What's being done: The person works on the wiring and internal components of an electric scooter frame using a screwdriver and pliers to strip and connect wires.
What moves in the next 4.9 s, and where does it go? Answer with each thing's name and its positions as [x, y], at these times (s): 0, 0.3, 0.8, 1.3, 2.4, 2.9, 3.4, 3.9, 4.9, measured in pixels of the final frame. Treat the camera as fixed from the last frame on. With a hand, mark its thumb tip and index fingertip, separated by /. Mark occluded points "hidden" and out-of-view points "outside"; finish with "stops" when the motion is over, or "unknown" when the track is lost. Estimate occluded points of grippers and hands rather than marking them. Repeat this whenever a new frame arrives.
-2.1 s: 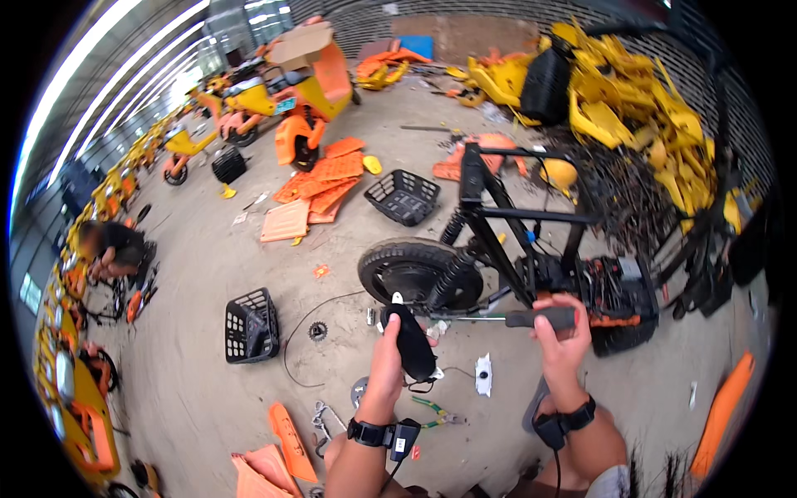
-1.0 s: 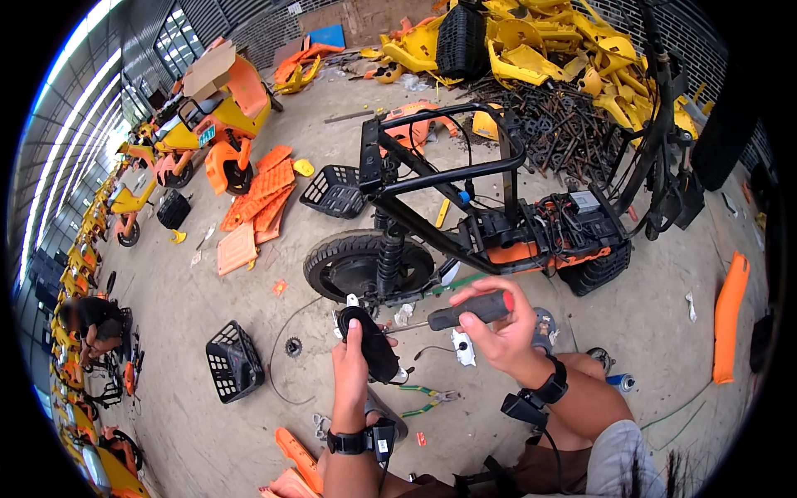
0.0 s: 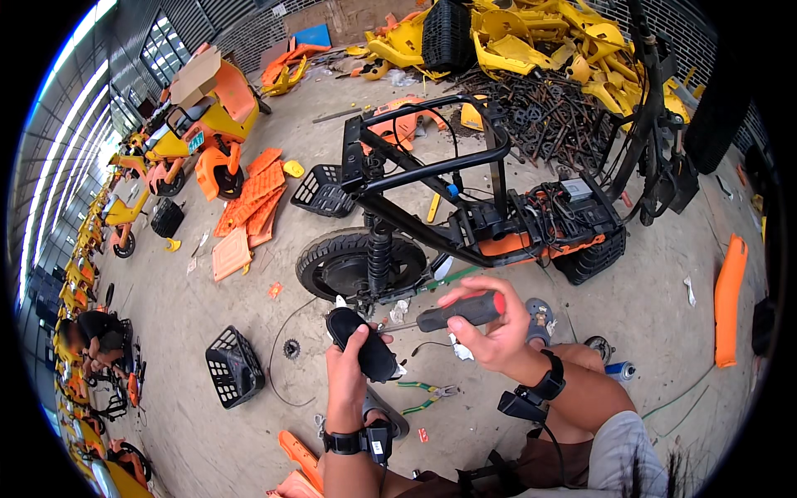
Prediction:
black oval plastic module with wires: [362, 345] [361, 347] [360, 346] [362, 346] [387, 348] stops
screwdriver with gray and red handle: [428, 320] [429, 317] [430, 311] [465, 288] [419, 336] [437, 322] [435, 333] [435, 328] [448, 345]
left hand: [361, 325]/[372, 326] [369, 335]/[371, 326] [369, 341]/[360, 328] [383, 343]/[370, 327] [401, 347]/[393, 331] [406, 346]/[398, 327] [413, 356]/[402, 332] [413, 354]/[405, 334] [410, 350]/[403, 327]
right hand: [449, 323]/[465, 282] [453, 319]/[466, 278] [462, 299]/[471, 266] [445, 297]/[447, 283] [418, 345]/[424, 337] [422, 334]/[420, 326] [415, 347]/[414, 339] [412, 343]/[413, 338] [411, 334]/[411, 333]

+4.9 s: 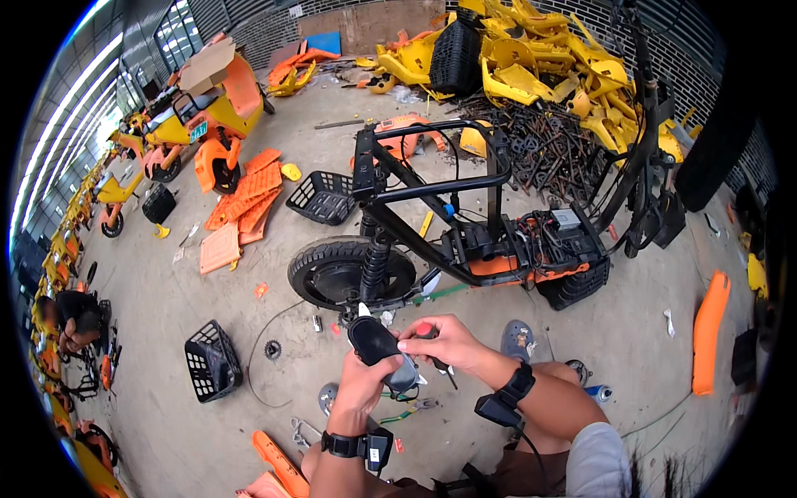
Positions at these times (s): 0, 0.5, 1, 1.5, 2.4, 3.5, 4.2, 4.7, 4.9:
black oval plastic module with wires: [380, 350] [384, 352] [380, 353] [361, 355] [359, 357] [326, 358] [307, 368] [298, 372] [299, 371]
screwdriver with gray and red handle: [437, 356] [435, 363] [464, 316] [438, 320] [430, 329] [397, 340] [387, 347] [382, 351] [381, 353]
left hand: [401, 359]/[395, 337] [402, 353]/[398, 332] [393, 343]/[392, 336] [345, 335]/[368, 334] [343, 334]/[369, 336] [279, 354]/[326, 340] [272, 380]/[306, 344] [268, 388]/[298, 351] [268, 389]/[296, 351]
right hand: [403, 344]/[402, 343] [416, 333]/[409, 329] [474, 278]/[477, 261] [481, 296]/[489, 277] [463, 314]/[479, 290] [446, 358]/[448, 312] [438, 358]/[449, 315] [431, 357]/[440, 321] [428, 364]/[441, 321]

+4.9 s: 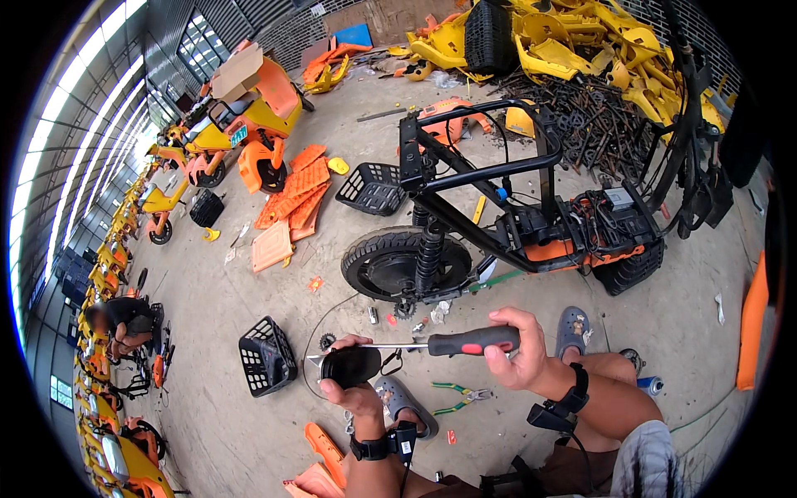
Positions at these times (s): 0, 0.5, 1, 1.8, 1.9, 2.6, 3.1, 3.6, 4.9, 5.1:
black oval plastic module with wires: [351, 365] [352, 364] [353, 362] [352, 361] [349, 361] [363, 351] [368, 345] [368, 350] [377, 346] [376, 348]
screwdriver with gray and red handle: [436, 345] [437, 345] [436, 341] [431, 343] [430, 342] [442, 326] [442, 330] [442, 341] [447, 344] [450, 337]
left hand: [319, 384]/[349, 344] [320, 381]/[351, 343] [320, 376]/[351, 342] [320, 375]/[351, 341] [319, 373]/[349, 339] [333, 355]/[363, 333] [344, 341]/[368, 327] [345, 343]/[371, 332] [364, 336]/[384, 333] [360, 339]/[381, 331]
right hand: [484, 356]/[497, 311] [488, 351]/[493, 310] [485, 344]/[494, 304] [480, 350]/[482, 310] [477, 349]/[483, 307] [489, 315]/[491, 290] [483, 330]/[486, 309] [479, 348]/[483, 327] [471, 350]/[478, 334] [475, 341]/[479, 330]

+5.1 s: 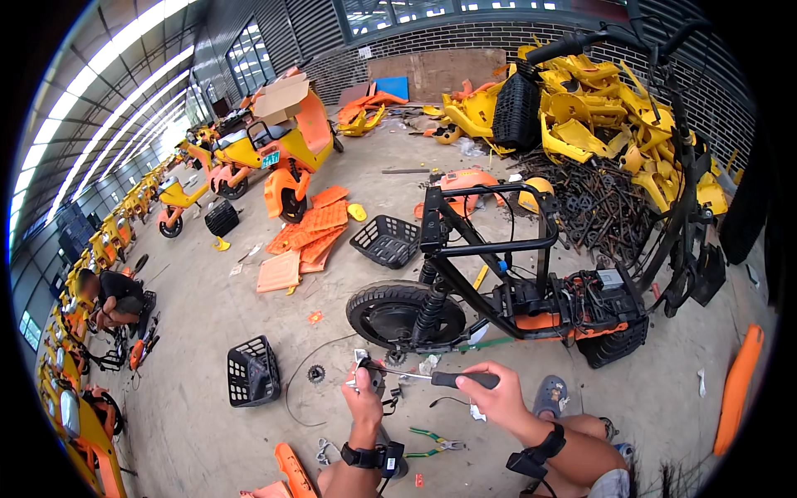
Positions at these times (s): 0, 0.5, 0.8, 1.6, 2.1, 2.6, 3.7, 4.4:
black oval plastic module with wires: [372, 378] [374, 371] [373, 378] [340, 375] [342, 377] stops
screwdriver with gray and red handle: [438, 378] [456, 361] [447, 370] [437, 390] [435, 389] [434, 386] [439, 379] [440, 378]
left hand: [360, 367]/[379, 365] [336, 355]/[367, 342] [333, 358]/[375, 352] [295, 366]/[333, 353] [298, 366]/[337, 355] [297, 366]/[336, 356] [302, 367]/[339, 357] [306, 368]/[342, 359]
right hand: [459, 384]/[464, 376] [478, 372]/[483, 361] [471, 384]/[482, 365] [462, 402]/[470, 386] [458, 402]/[467, 386] [459, 397]/[467, 381] [466, 377]/[469, 375] [466, 372]/[468, 373]

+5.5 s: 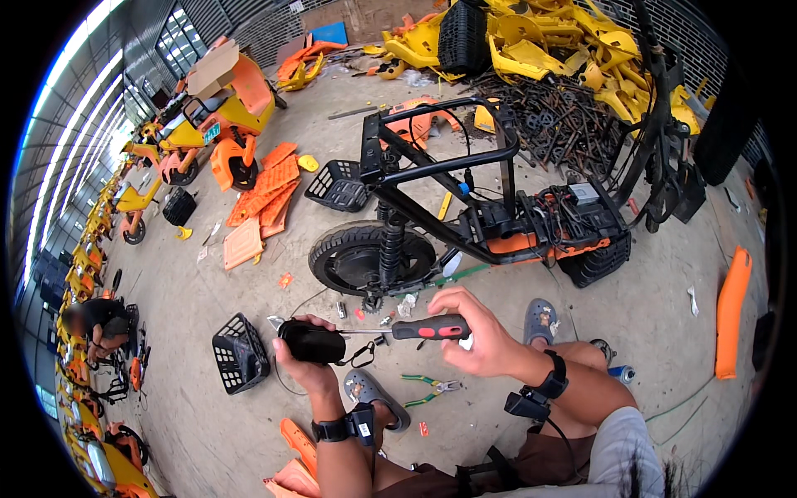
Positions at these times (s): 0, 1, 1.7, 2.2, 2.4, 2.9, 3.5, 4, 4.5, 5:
black oval plastic module with wires: [311, 341] [309, 344] [310, 344] [310, 342] [310, 341] [310, 342] [308, 344] [308, 343] [317, 340] [344, 331]
screwdriver with gray and red handle: [398, 330] [396, 326] [397, 328] [397, 322] [395, 323] [392, 326] [393, 330] [392, 332] [399, 333] [420, 332]
left hand: [272, 340]/[306, 319] [268, 342]/[303, 321] [270, 343]/[303, 321] [271, 340]/[303, 319] [271, 339]/[303, 318] [271, 341]/[301, 320] [269, 344]/[300, 321] [267, 342]/[298, 322] [288, 334]/[312, 317] [318, 321]/[339, 309]
right hand: [437, 344]/[435, 315] [437, 331]/[442, 297] [437, 329]/[443, 291] [436, 318]/[445, 285] [435, 324]/[444, 287] [431, 334]/[438, 290] [427, 331]/[436, 290] [423, 337]/[429, 302] [423, 334]/[437, 333] [435, 345]/[446, 333]

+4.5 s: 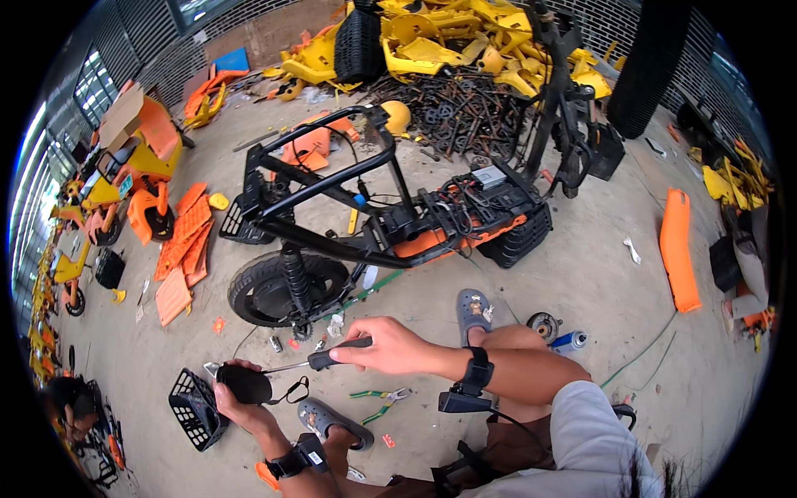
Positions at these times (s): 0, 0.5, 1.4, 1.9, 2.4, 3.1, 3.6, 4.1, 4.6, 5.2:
black oval plastic module with wires: [244, 383] [266, 370] [250, 386] [265, 375] [304, 375] [340, 361] [337, 359] [313, 371] [315, 367] [339, 364]
screwdriver with gray and red handle: [315, 361] [338, 356] [326, 374] [338, 369] [344, 311] [324, 316] [310, 319] [314, 355] hidden hidden
dark metal ring wrench: hidden hidden hidden hidden hidden hidden hidden [466, 206] [426, 256] [284, 418]
left hand: [215, 383]/[234, 362] [237, 366]/[257, 349] [222, 382]/[245, 364] [232, 369]/[257, 353] [270, 345]/[294, 336] [317, 326]/[333, 331] [322, 328]/[341, 332] [296, 344]/[312, 346] [298, 339]/[313, 342] [319, 325]/[334, 332]
right hand: [338, 358]/[354, 353] [355, 365]/[365, 350] [341, 377]/[346, 377] [348, 374]/[357, 379] [354, 323]/[347, 324] [470, 220]/[474, 217] [486, 215]/[491, 216] [466, 223]/[473, 225] [475, 200]/[474, 203] [329, 443]/[327, 429]

